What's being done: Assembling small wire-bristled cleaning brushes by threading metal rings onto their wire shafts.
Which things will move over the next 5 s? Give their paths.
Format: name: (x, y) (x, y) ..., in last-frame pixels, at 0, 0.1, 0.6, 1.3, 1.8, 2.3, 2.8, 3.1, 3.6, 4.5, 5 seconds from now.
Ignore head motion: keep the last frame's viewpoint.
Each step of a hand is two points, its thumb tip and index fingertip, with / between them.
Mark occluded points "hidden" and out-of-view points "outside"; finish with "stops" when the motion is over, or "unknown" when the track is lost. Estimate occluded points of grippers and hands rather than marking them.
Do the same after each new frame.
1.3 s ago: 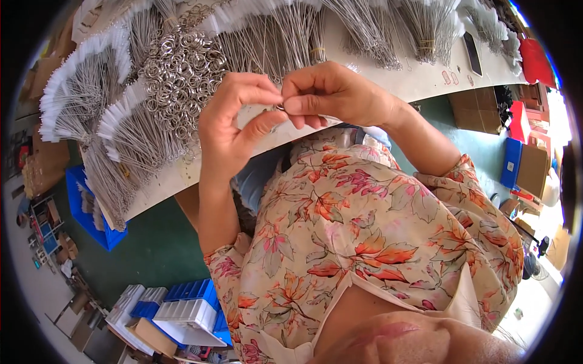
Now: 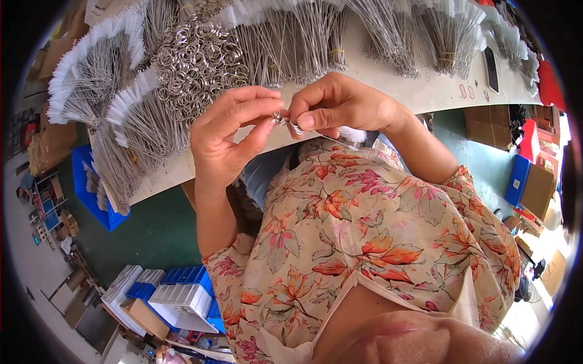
set of wire brushes on a metal ring: (310, 130) (305, 123) (286, 105) (268, 116) (213, 140) (152, 228) (223, 186) (220, 176) hidden hidden hidden
left hand: (271, 118)/(276, 99) (275, 113)/(274, 90) (268, 92)/(264, 61) (234, 93)/(236, 81) (159, 116)/(177, 101) (110, 222)/(114, 212) (238, 161)/(238, 159) (237, 159)/(233, 155) (98, 182)/(102, 159) (106, 31)/(103, 38) (103, 47)/(104, 55)
right hand: (299, 127)/(296, 135) (301, 119)/(297, 129) (295, 94)/(288, 92) (271, 96)/(264, 97) (216, 122)/(208, 117) (250, 128)/(250, 127) (276, 127)/(277, 127) (277, 128)/(277, 129) (275, 157)/(269, 154) outside unknown

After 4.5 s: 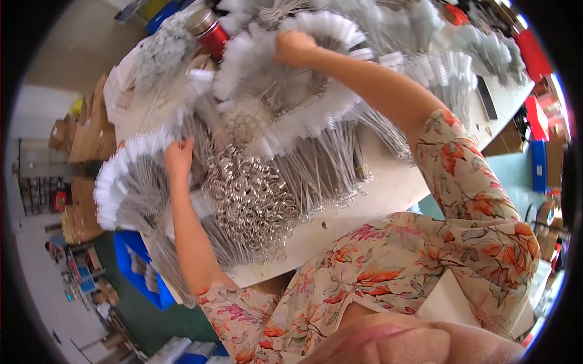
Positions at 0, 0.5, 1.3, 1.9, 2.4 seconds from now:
small white-bristled wire brushes: hidden hidden (190, 210) (217, 201) (261, 183)
bunch of thick white-bristled wire brushes: hidden hidden outside outside (309, 189)
left hand: (178, 139)/(174, 143) (175, 150)/(177, 156) (177, 215)/(178, 205) (231, 225)/(239, 219) (312, 183)/(306, 177)
right hand: (279, 56)/(281, 52) outside (353, 3)/outside outside (323, 197)/(303, 181)

